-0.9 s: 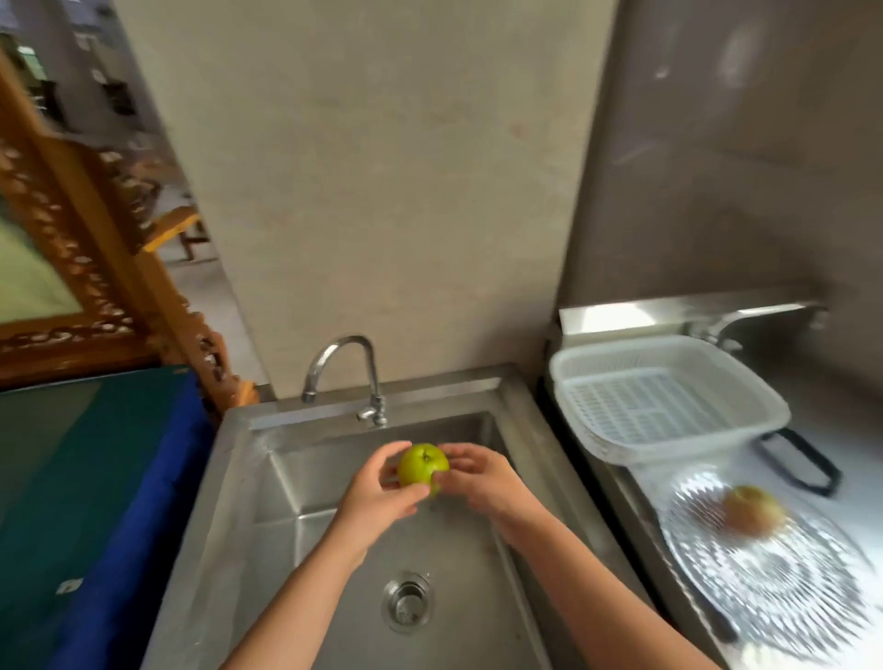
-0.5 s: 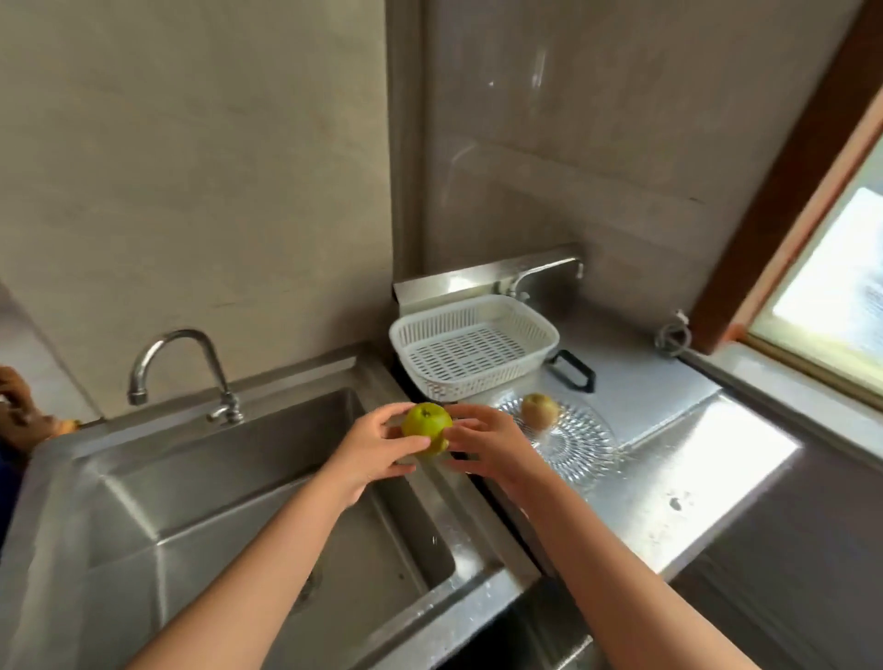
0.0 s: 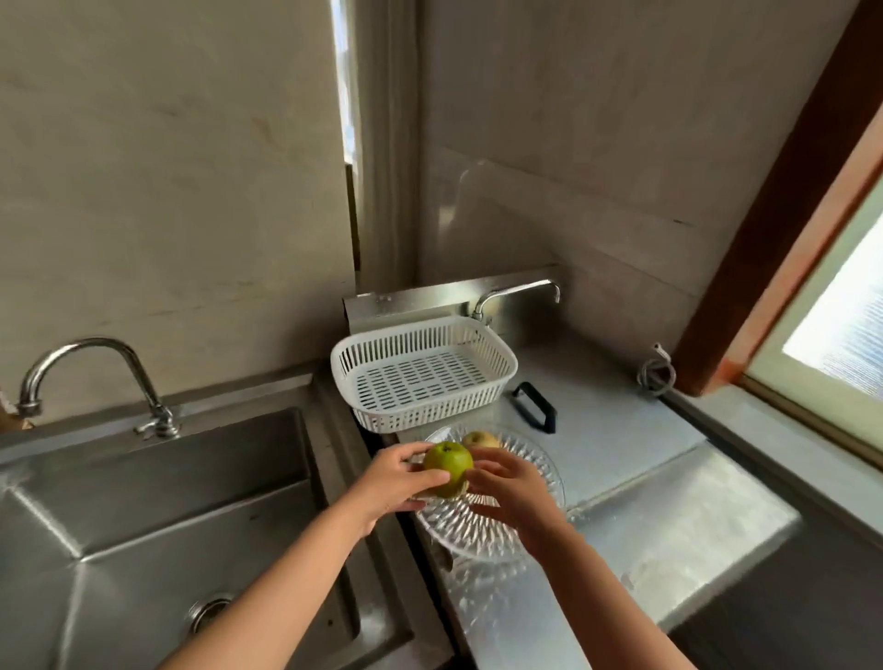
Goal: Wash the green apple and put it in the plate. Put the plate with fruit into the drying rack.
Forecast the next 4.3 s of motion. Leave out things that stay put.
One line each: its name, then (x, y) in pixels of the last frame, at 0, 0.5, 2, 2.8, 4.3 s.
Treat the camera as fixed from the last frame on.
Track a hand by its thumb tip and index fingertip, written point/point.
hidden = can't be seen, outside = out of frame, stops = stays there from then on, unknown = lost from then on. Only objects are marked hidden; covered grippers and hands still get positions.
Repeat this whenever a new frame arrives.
green apple: (447, 467) (483, 485) (468, 491) (428, 375) (404, 364)
clear glass plate: (488, 492) (488, 492) (485, 494) (447, 383) (420, 370)
yellow-red apple: (481, 445) (481, 445) (471, 453) (432, 343) (410, 341)
left hand: (454, 473)/(444, 442) (487, 499)/(474, 466) (417, 512)/(409, 484) (379, 395)/(374, 371) (367, 376)/(359, 361)
right hand: (470, 476)/(464, 458) (504, 491)/(494, 478) (541, 473)/(536, 454) (517, 368)/(503, 348) (472, 358)/(466, 343)

